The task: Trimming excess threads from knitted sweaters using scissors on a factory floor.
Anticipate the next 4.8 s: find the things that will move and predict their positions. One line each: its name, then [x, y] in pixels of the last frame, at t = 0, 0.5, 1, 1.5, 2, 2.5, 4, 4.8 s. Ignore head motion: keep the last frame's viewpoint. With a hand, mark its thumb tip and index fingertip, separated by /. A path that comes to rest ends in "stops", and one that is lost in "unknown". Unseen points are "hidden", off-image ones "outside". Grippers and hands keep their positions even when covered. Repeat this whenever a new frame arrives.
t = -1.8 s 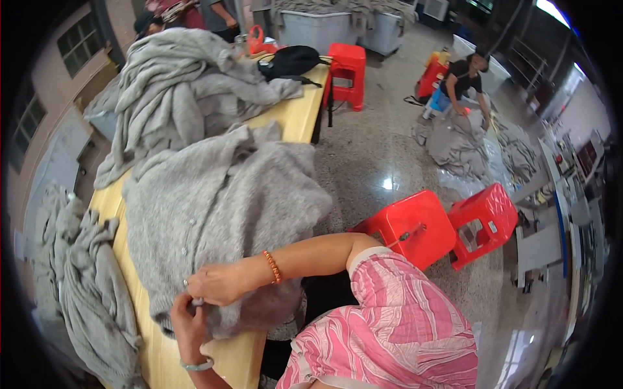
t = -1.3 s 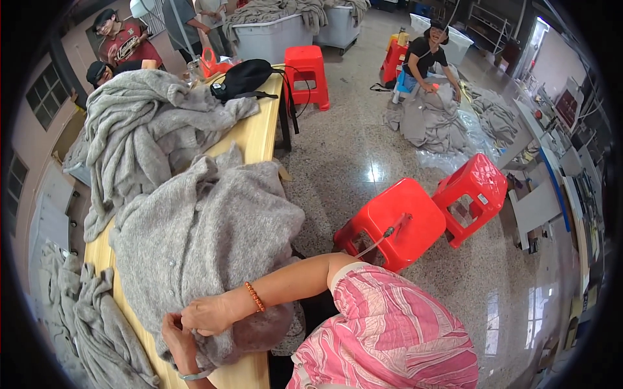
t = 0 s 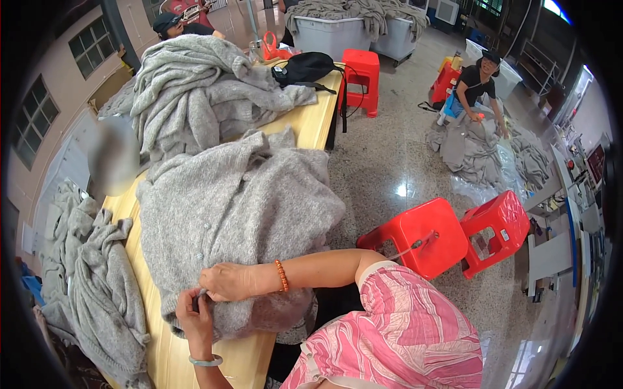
stack of grey buttoned cardigans: [237, 229] [237, 228] [236, 227] [238, 227] [238, 232] [219, 244] [234, 229] [237, 228]
left hand: [199, 297]/[199, 293] [203, 296]/[200, 293] [204, 299]/[201, 294] [200, 297]/[201, 294] [205, 300]/[206, 297] [189, 299]/[181, 296] [200, 269]/[200, 264] [203, 269]/[205, 273]
right hand: [212, 292]/[213, 285] [212, 290]/[206, 286] [216, 292]/[211, 286] [219, 293]/[215, 288] [219, 292]/[217, 293] [219, 265]/[217, 262] [223, 280]/[217, 277] [218, 277]/[210, 268]

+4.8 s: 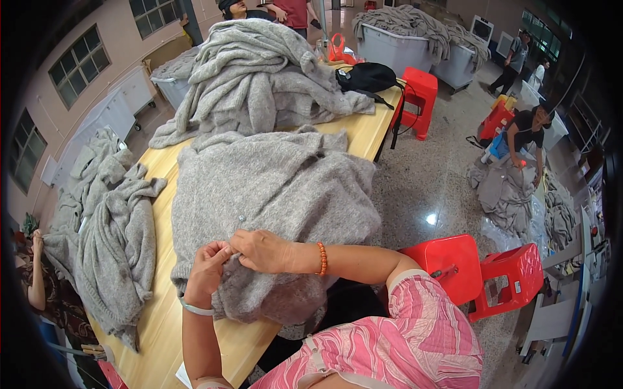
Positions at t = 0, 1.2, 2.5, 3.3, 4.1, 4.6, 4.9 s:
stack of grey buttoned cardigans: [274, 216] [274, 216] [245, 228] [244, 227] [244, 225] [243, 226] [246, 219]
left hand: [231, 246]/[231, 251] [222, 259]/[225, 258] [230, 251]/[232, 250] [230, 250]/[232, 251] [228, 253]/[232, 254] [228, 251]/[232, 252] [232, 247]/[235, 250]

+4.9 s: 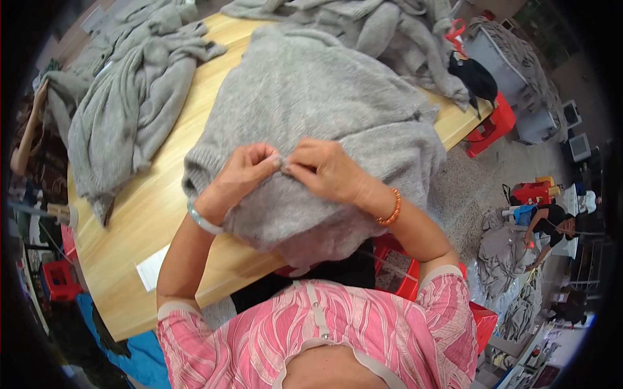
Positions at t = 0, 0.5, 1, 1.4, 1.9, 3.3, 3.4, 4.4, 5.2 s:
stack of grey buttoned cardigans: [313, 138] [323, 145] [307, 151] [327, 147] [329, 148] [306, 140] [306, 141] [316, 145] [311, 148]
left hand: [281, 160]/[281, 165] [280, 176]/[276, 169] [254, 172]/[255, 162] [306, 182]/[302, 160] [297, 165]/[298, 159] [312, 163]/[311, 155] [311, 164]/[310, 154] [297, 157]/[299, 156] [299, 163]/[298, 161]
right hand: [288, 171]/[293, 167] [284, 167]/[291, 166] [313, 165]/[313, 157] [311, 173]/[307, 165] [318, 173]/[313, 166] [320, 160]/[316, 147] [321, 160]/[316, 148] [319, 163]/[314, 158] [315, 161]/[310, 163]

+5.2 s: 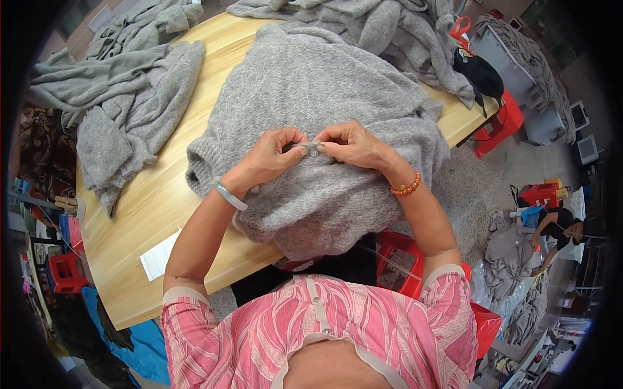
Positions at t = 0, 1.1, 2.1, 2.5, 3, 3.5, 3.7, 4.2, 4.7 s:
stack of grey buttoned cardigans: [317, 136] [302, 144] [280, 132] [283, 132] [270, 125] [269, 145] [272, 145] [289, 65] outside
left hand: [305, 151]/[305, 149] [291, 187]/[284, 158] [265, 266]/[250, 243] [259, 193]/[263, 187] [177, 195]/[169, 197] [223, 239]/[212, 228] [257, 208]/[268, 208] [257, 124]/[276, 125] unknown
right hand: [321, 149]/[317, 152] [340, 147]/[341, 122] [300, 47]/[300, 26] [304, 84]/[307, 78] [323, 74]/[331, 65] [342, 114]/[336, 101] [325, 148]/[323, 142] outside unknown

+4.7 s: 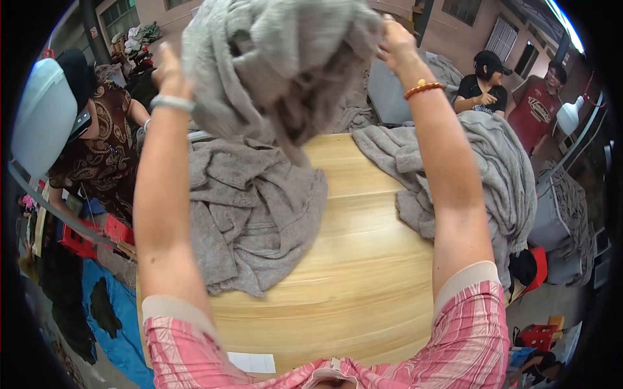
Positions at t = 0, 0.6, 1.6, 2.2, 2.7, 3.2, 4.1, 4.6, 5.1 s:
heap of grey knitted sweaters: [482, 180] [482, 180] [482, 180] [482, 180] [482, 180] [482, 180] [480, 216] [490, 220] [522, 237]
red spray gun with metal nozzle: hidden hidden outside [512, 374] [516, 354] [520, 310] [493, 226] [489, 254] [514, 290]
left hand: [167, 42]/[172, 60] [324, 326]/[327, 304] [378, 348]/[391, 334] [382, 347]/[393, 335] [387, 347]/[398, 335] [520, 229]/[532, 204] [468, 199]/[455, 185] [482, 214]/[472, 196] [523, 240]/[530, 223]
right hand: [378, 17]/[379, 25] [430, 284]/[431, 282] outside [507, 371]/[498, 374] [511, 351]/[509, 347] [515, 315]/[514, 310] [492, 231]/[488, 233] [486, 257]/[482, 259] [514, 293]/[516, 294]

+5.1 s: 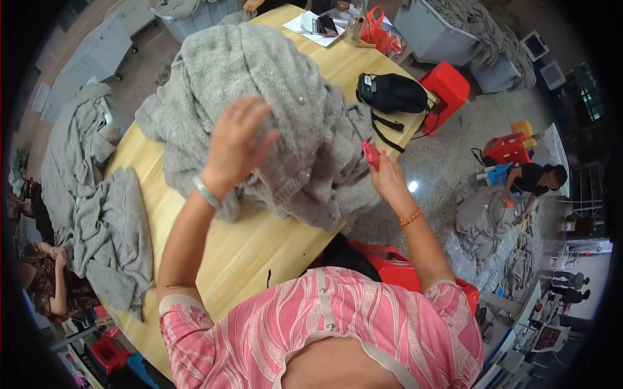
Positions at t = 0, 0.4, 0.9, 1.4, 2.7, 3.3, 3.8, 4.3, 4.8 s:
heap of grey knitted sweaters: [261, 126] [260, 126] [268, 124] [271, 122] [266, 123] [265, 126] [270, 119] [276, 117] [252, 124]
red spray gun with metal nozzle: [371, 156] [377, 163] [365, 181] [368, 204] [371, 175] [371, 171] [377, 171] [374, 170] [367, 167]
left hand: [272, 126]/[264, 98] [305, 131]/[305, 103] [295, 149]/[299, 121] [290, 182]/[292, 165] [261, 176]/[277, 145] [116, 173]/[114, 161] [211, 201]/[195, 185] [82, 75]/[91, 67] [207, 161]/[178, 128]
right hand: [372, 161]/[379, 158] [376, 171]/[384, 160] [376, 191]/[379, 180] [382, 206]/[380, 195] [375, 184]/[372, 170] [376, 180]/[371, 167] [381, 180]/[378, 168] [377, 179]/[373, 167] [370, 175]/[367, 165]

